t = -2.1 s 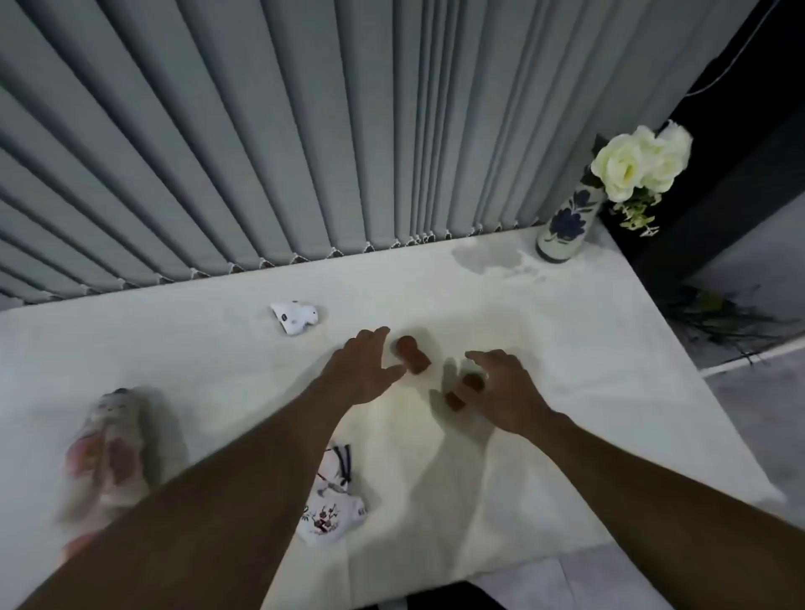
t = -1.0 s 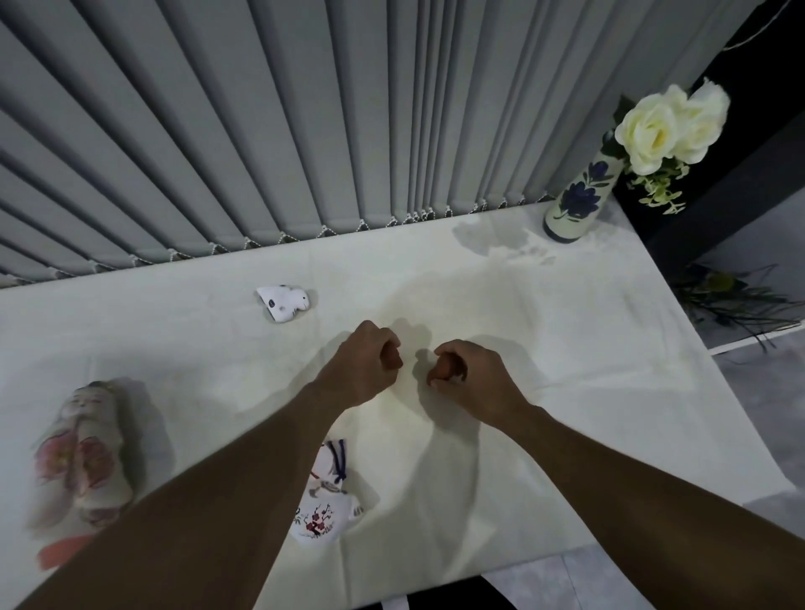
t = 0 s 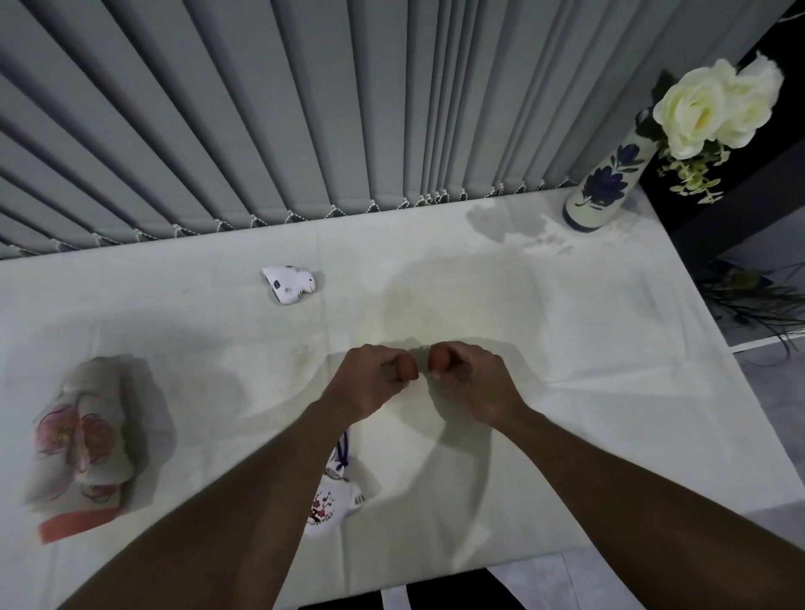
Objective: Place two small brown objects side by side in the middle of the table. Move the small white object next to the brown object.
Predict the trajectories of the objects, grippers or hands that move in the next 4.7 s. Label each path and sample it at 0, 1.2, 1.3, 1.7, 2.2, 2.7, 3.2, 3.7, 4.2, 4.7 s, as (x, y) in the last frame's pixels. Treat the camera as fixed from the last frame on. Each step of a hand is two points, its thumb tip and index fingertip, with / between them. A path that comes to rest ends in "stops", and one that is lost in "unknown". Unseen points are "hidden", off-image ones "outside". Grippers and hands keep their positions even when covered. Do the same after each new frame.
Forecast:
white painted horse figurine with purple cord: (331, 491) (313, 484) (313, 484) (318, 376) (335, 370) (363, 351) stops
small white spotted figurine: (288, 283) (288, 283) (288, 283) (288, 283) (288, 283) (288, 283) (288, 283) (288, 283) (301, 311) (312, 372)
left hand: (403, 383)/(411, 375) (329, 460)/(313, 455) (330, 460)/(314, 449) (335, 366)/(292, 354) (333, 411)/(332, 330) (380, 386)/(344, 319) (362, 405)/(332, 325) (306, 322)/(274, 270) (315, 331)/(300, 295) (323, 394)/(318, 355)
right hand: (443, 373)/(436, 364) (429, 433)/(470, 387) (427, 433)/(470, 388) (428, 431)/(470, 387) (428, 430)/(469, 386) (429, 428)/(469, 386) (416, 421)/(473, 383) (385, 408)/(454, 383) stops

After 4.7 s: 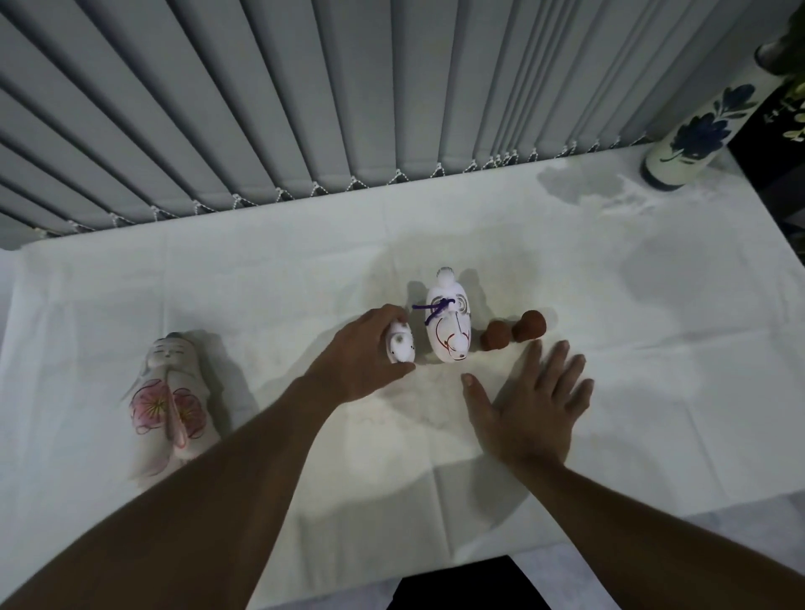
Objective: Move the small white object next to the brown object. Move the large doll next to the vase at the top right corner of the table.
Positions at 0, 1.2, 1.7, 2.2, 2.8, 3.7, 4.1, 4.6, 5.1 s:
large ceramic doll with pink flowers: (171, 405) (171, 405) (159, 425) (226, 352) (326, 317) (320, 307) (343, 228) (506, 168) (575, 164)
left hand: (413, 365)/(404, 325) (280, 379)/(251, 327) (144, 410)/(150, 415) (215, 399)/(208, 331) (326, 374)/(302, 298) (331, 373)/(312, 295) (341, 285)/(339, 203) (507, 214)/(510, 146) (573, 204)/(576, 148)
right hand: (471, 375)/(541, 346) (417, 431)/(462, 401) (161, 454)/(191, 421) (233, 415)/(244, 337) (344, 358)/(327, 290) (323, 347)/(311, 281) (347, 263)/(342, 197) (510, 200)/(511, 142) (592, 233)/(619, 211)

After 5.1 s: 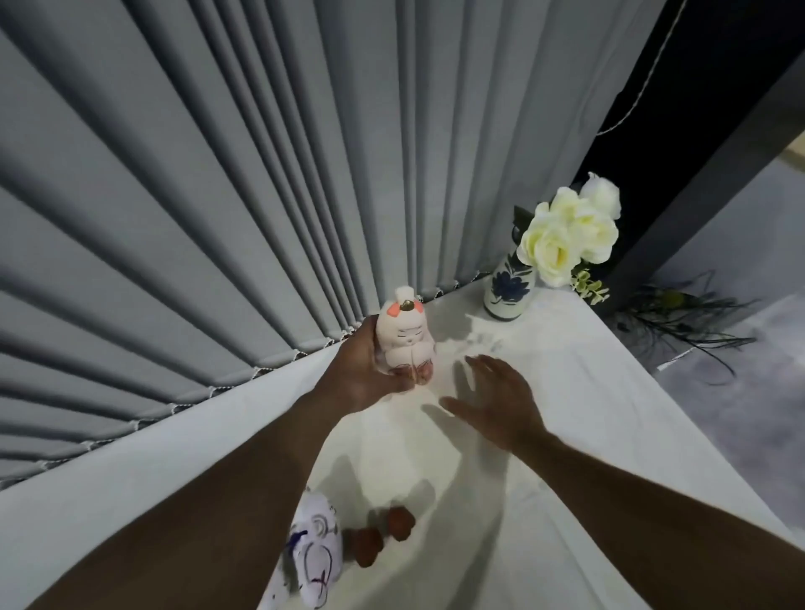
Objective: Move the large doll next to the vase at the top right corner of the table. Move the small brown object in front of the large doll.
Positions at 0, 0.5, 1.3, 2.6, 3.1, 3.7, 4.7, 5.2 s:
small brown figurine: (366, 546) (366, 546) (366, 546) hidden (446, 406) (483, 345) (491, 333) (491, 333)
small brown figurine: (399, 522) (399, 522) (399, 522) (422, 483) (500, 383) (516, 337) stops
large ceramic doll with pink flowers: (405, 340) (442, 300) (462, 274) stops
left hand: (404, 389)/(397, 333) (454, 340)/(433, 290) (476, 320)/(440, 273) (381, 497)/(383, 491) (442, 417)/(445, 408) (487, 355)/(487, 347) (486, 395)/(462, 348) (376, 496)/(346, 450)
right hand: (440, 398)/(468, 357) (455, 414)/(477, 371) (457, 414)/(478, 371) (421, 491)/(424, 483) (503, 385)/(510, 408) (518, 347)/(513, 339) (493, 388)/(521, 365) (441, 517)/(471, 462)

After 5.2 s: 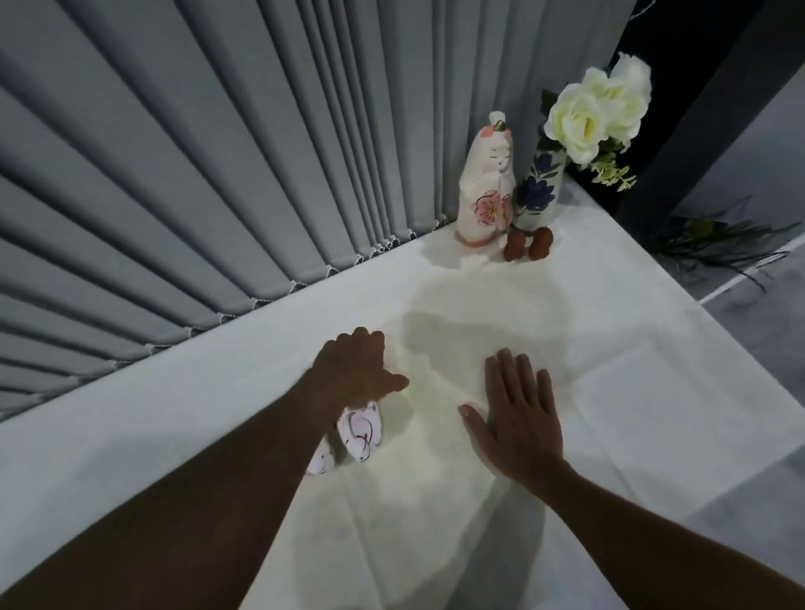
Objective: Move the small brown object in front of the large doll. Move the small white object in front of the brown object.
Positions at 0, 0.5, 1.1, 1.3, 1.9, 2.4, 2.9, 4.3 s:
white painted horse figurine with purple cord: (360, 429) (362, 435) (445, 319) (482, 296) (514, 278) (509, 277) (500, 280) (500, 280)
small white spotted figurine: (322, 458) (322, 458) (322, 458) (322, 458) (322, 458) (322, 458) (322, 458) (444, 258)
left hand: (407, 377)/(378, 344) (370, 461)/(355, 396) (441, 358)/(455, 297) (469, 328)/(493, 282) (494, 306)/(528, 272) (495, 317)/(525, 259) (409, 377)/(425, 308) (442, 291)/(431, 282)
right hand: (467, 403)/(495, 361) (462, 412)/(493, 367) (507, 355)/(526, 320) (504, 355)/(524, 322) (507, 350)/(524, 321) (503, 356)/(524, 325) (436, 399)/(461, 355) (471, 362)/(498, 327)

